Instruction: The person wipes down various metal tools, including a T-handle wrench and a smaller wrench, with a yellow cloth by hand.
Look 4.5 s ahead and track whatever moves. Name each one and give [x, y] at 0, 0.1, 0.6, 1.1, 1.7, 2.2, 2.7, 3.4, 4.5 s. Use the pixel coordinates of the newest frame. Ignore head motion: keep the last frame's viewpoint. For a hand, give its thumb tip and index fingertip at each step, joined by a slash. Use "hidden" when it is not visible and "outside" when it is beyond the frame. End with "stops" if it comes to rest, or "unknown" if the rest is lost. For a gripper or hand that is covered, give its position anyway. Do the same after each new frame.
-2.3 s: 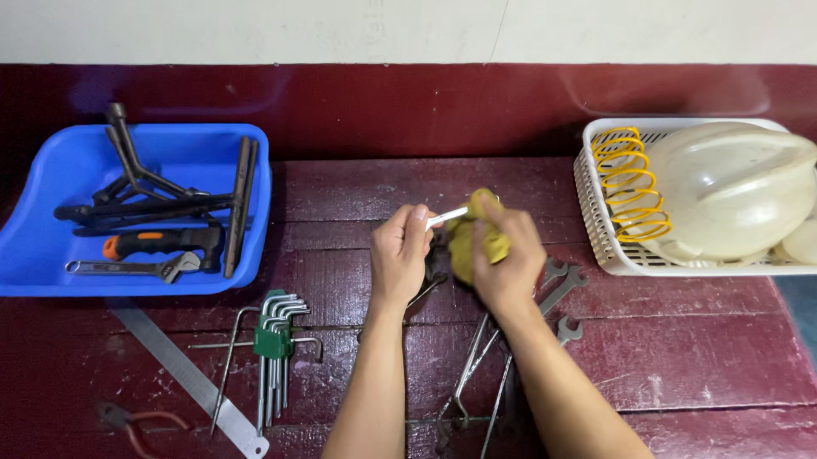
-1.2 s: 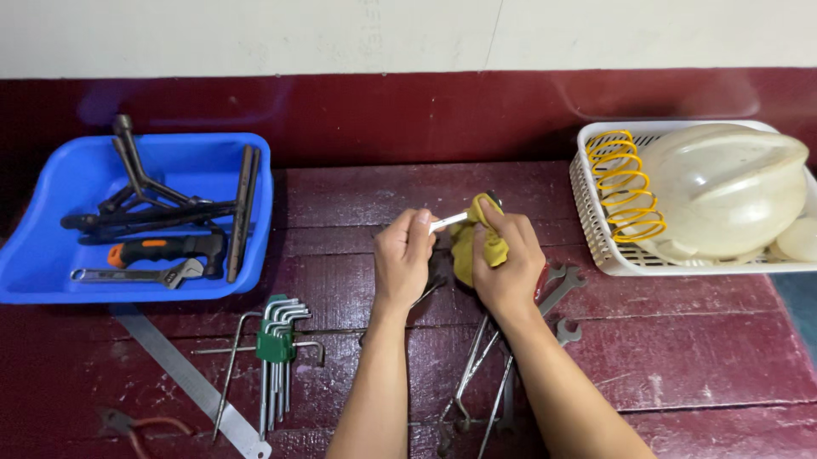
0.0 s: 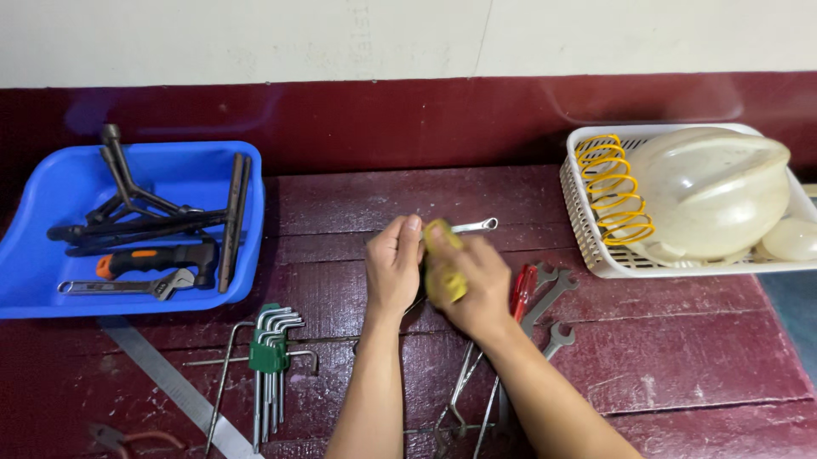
small silver ring wrench: [449, 229] [448, 225] [439, 224] [446, 225] [445, 212] [447, 223] [443, 221] stops
yellow cloth: [443, 264] [447, 256] [468, 244] [445, 260] [464, 252] [452, 259] [469, 247] [462, 255] [459, 250]
right hand: [443, 257]/[440, 229] [452, 249]/[447, 225] [465, 236]/[468, 211] [449, 255]/[448, 223] [460, 245]/[464, 216] [455, 246]/[454, 219] [463, 240]/[467, 211] [459, 250]/[461, 217] [464, 239]/[467, 207]

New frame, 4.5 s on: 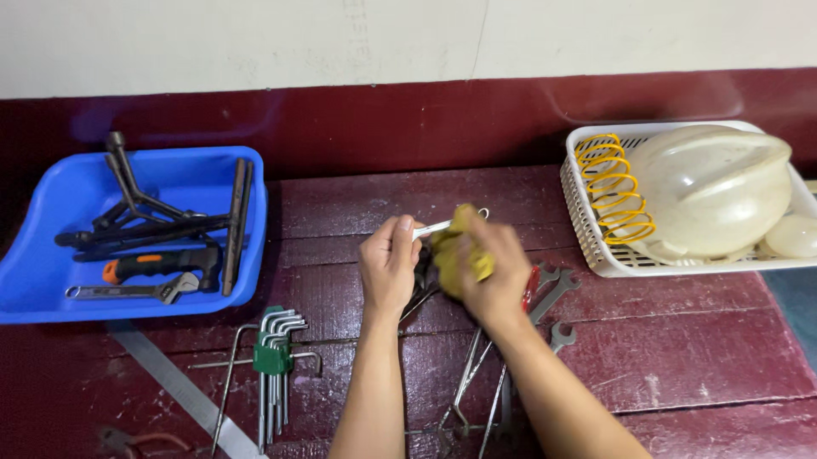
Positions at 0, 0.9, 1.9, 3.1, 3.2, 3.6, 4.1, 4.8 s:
yellow cloth: [460, 252] [449, 264] [443, 269] [468, 250] [455, 264] [447, 265] [459, 260] [445, 271]
right hand: [464, 241]/[468, 209] [452, 253]/[455, 223] [443, 259]/[443, 229] [466, 242]/[472, 210] [455, 255]/[458, 223] [451, 258]/[452, 223] [453, 255]/[459, 220] [444, 261]/[443, 234]

